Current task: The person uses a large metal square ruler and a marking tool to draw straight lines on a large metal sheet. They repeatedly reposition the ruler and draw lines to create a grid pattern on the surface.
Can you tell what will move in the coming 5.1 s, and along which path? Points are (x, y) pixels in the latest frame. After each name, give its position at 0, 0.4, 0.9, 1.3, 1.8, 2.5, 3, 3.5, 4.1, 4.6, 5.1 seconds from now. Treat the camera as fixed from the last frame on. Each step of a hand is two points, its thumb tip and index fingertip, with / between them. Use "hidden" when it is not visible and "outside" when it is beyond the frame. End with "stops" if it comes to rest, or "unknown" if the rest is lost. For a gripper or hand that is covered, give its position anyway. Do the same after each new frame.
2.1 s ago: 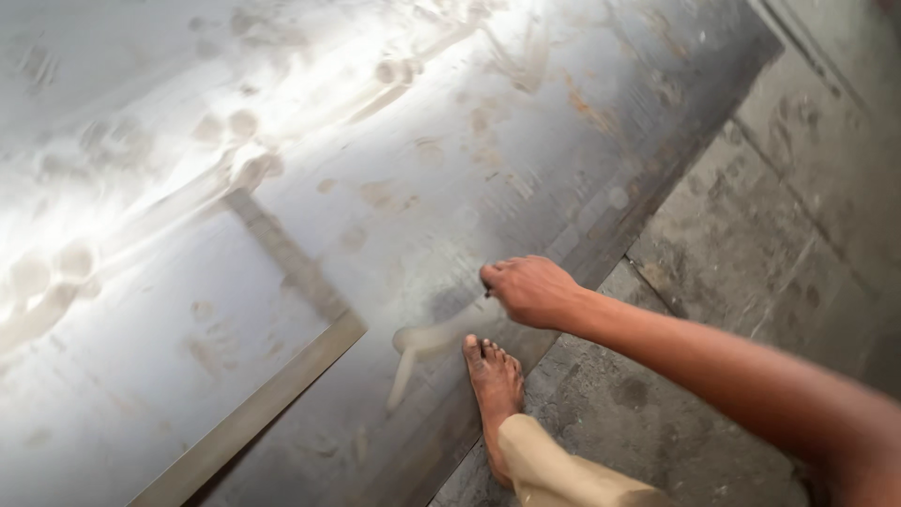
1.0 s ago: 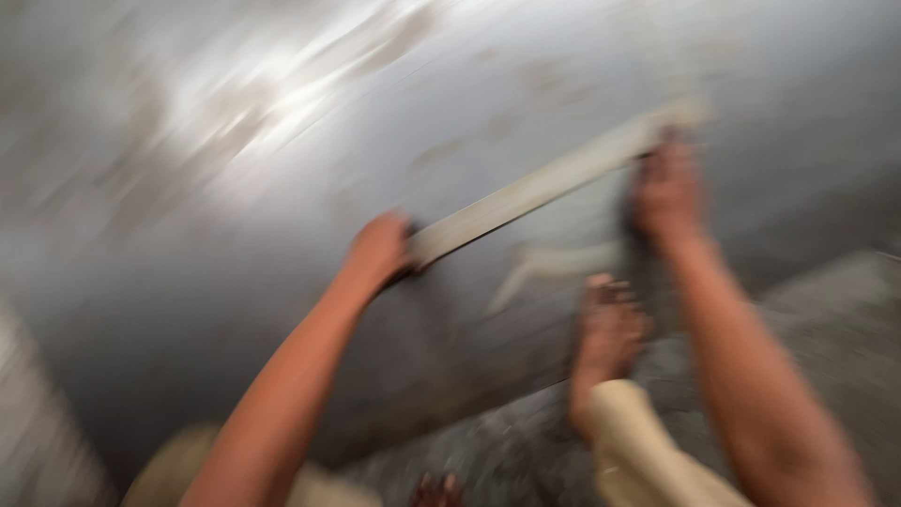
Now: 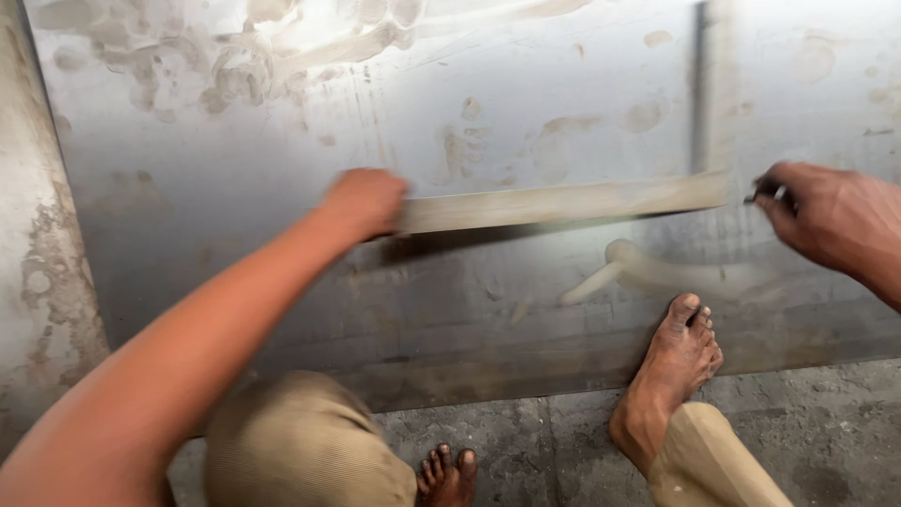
L-shaped metal square ruler: (563, 203) (434, 241) (429, 240) (429, 240) stops
small yellowish marking tool: (757, 196) (626, 241) (484, 290) (470, 261) (464, 251) (483, 248) (484, 252) (485, 255) (475, 255) (466, 254) (457, 321)
left hand: (399, 237)/(391, 208) (318, 285)/(302, 251) stops
right hand: (767, 203)/(780, 198) (527, 279)/(523, 268) (481, 295)/(478, 279) (467, 266)/(465, 253) (466, 256)/(464, 250) (481, 253)/(479, 242) (512, 322)/(511, 311) (482, 257)/(480, 245) (494, 311)/(492, 308) (464, 259)/(460, 248) (464, 318)/(465, 312)

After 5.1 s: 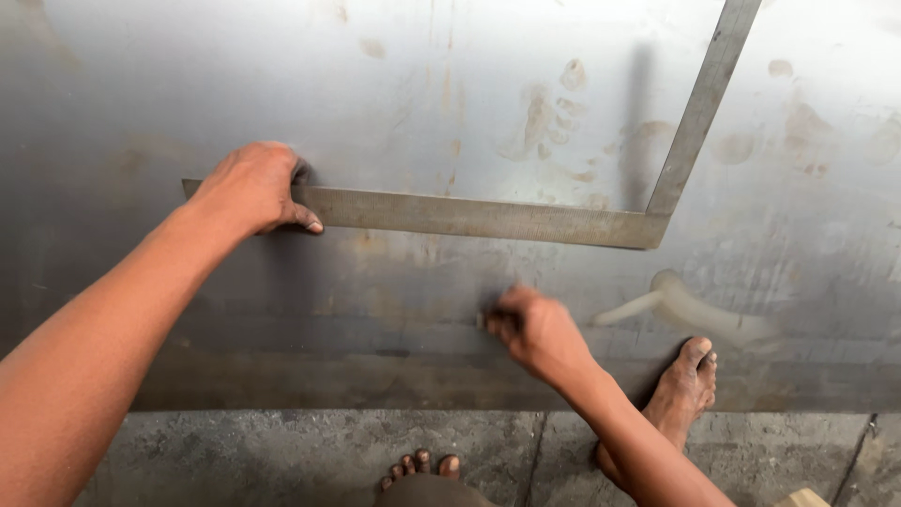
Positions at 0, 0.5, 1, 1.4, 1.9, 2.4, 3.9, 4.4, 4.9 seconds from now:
small yellowish marking tool: (489, 321) (493, 248) (486, 254) (493, 251) (499, 257) (505, 262) (475, 237) (456, 247) (456, 246)
right hand: (500, 319)/(500, 312) (490, 253)/(490, 240) (495, 273)/(493, 268) (492, 256)/(491, 245) (498, 284)/(503, 279) (501, 267)/(502, 252) (488, 269)/(494, 268) (452, 250)/(452, 234) (460, 308)/(467, 301)

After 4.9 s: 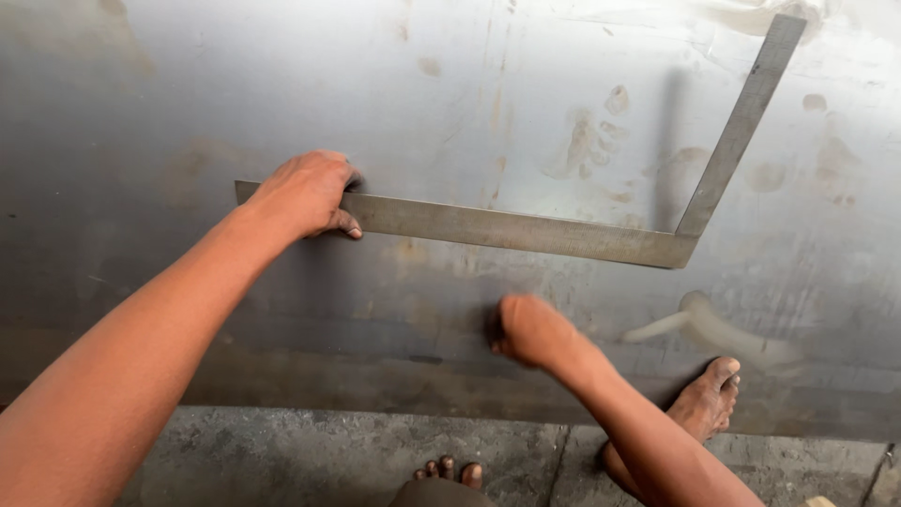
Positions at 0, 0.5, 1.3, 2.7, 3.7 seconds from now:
L-shaped metal square ruler: (500, 230) (496, 228) (490, 225) (498, 224) (278, 193)
small yellowish marking tool: (496, 256) (496, 255) (469, 252) hidden (510, 211)
left hand: (355, 235)/(346, 189) (357, 239)/(349, 191) (353, 240)/(342, 193) (350, 230)/(339, 182) (206, 207)/(150, 130)
right hand: (492, 316)/(499, 309) (493, 259)/(496, 250) (463, 257)/(466, 247) (593, 271)/(588, 264) (482, 225)/(512, 201)

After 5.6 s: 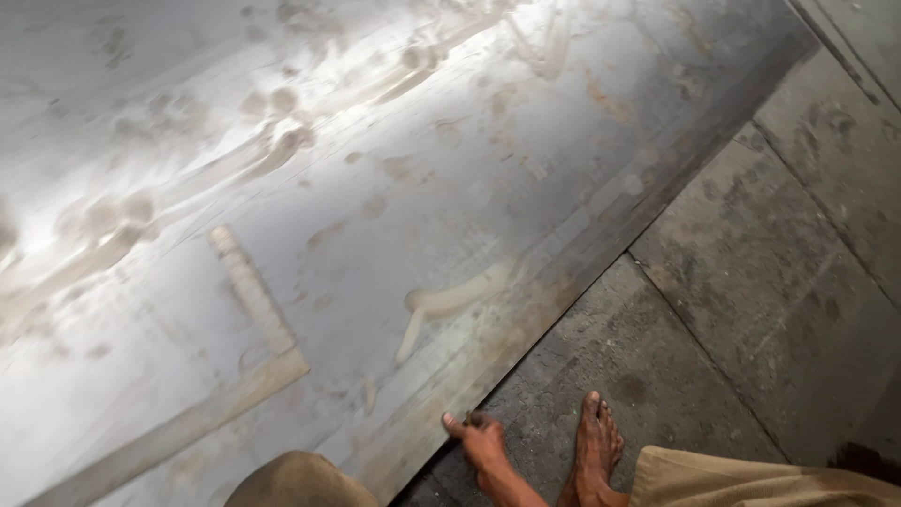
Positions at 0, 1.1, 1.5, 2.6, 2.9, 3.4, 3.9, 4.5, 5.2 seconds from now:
L-shaped metal square ruler: (162, 441) (179, 337) (88, 365) (131, 350) (101, 361) stops
small yellowish marking tool: hidden hidden hidden (218, 357) (170, 358) (169, 356) hidden hidden (165, 360)
large smooth gray metal sheet: (338, 197) (267, 243) stops
right hand: (447, 415)/(465, 419) (294, 324)/(317, 311) (236, 371)/(249, 316) (221, 359)/(219, 347) (173, 360)/(171, 352) (172, 358)/(169, 352) (238, 406)/(241, 391) (215, 394)/(222, 388) (166, 364)/(161, 355)

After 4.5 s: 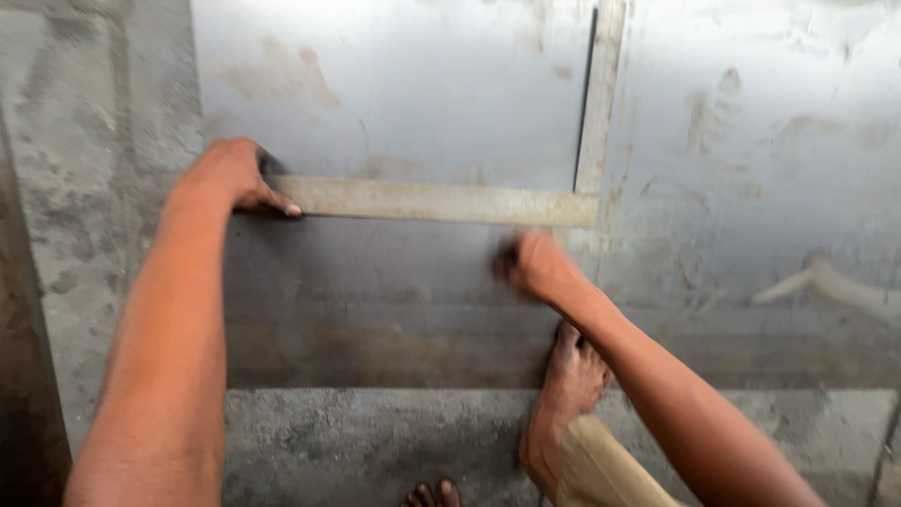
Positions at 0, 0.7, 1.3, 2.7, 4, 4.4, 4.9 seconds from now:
small yellowish marking tool: hidden (496, 229) hidden (489, 227) (486, 305) (480, 227) (477, 226)
right hand: (501, 281)/(505, 276) (495, 233)/(494, 222) (502, 259)/(503, 257) (489, 247)/(494, 246) (490, 300)/(491, 291) (480, 230)/(480, 222) (477, 297)/(477, 289)

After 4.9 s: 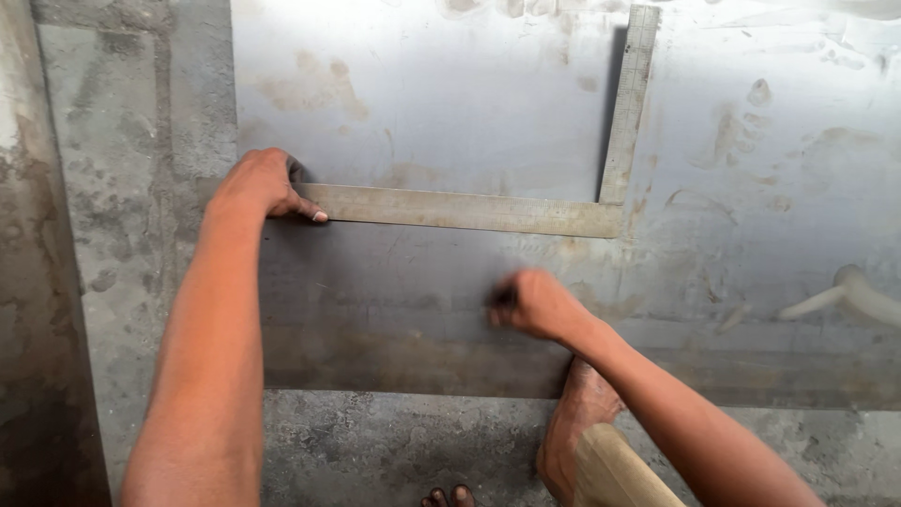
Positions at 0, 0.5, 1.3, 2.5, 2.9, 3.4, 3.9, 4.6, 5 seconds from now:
L-shaped metal square ruler: (467, 213) (468, 210) (469, 209) (404, 223) (344, 217) (326, 206) (328, 214) (336, 212) (315, 210)
small yellowish marking tool: (502, 237) (500, 235) (489, 235) (508, 229) hidden hidden hidden (423, 264) (384, 242)
left hand: (325, 223)/(289, 185) (325, 223)/(291, 186) (326, 220)/(300, 183) (269, 222)/(239, 188) (209, 220)/(184, 177) (187, 213)/(156, 174) (191, 233)/(152, 194) (188, 228)/(140, 203) (191, 228)/(150, 193)
right hand: (499, 309)/(499, 300) (507, 242)/(505, 237) (494, 240)/(494, 235) (511, 238)/(508, 233) (517, 165)/(538, 151) (498, 182)/(513, 153) (434, 264)/(465, 224) (421, 263)/(422, 246) (379, 247)/(378, 233)

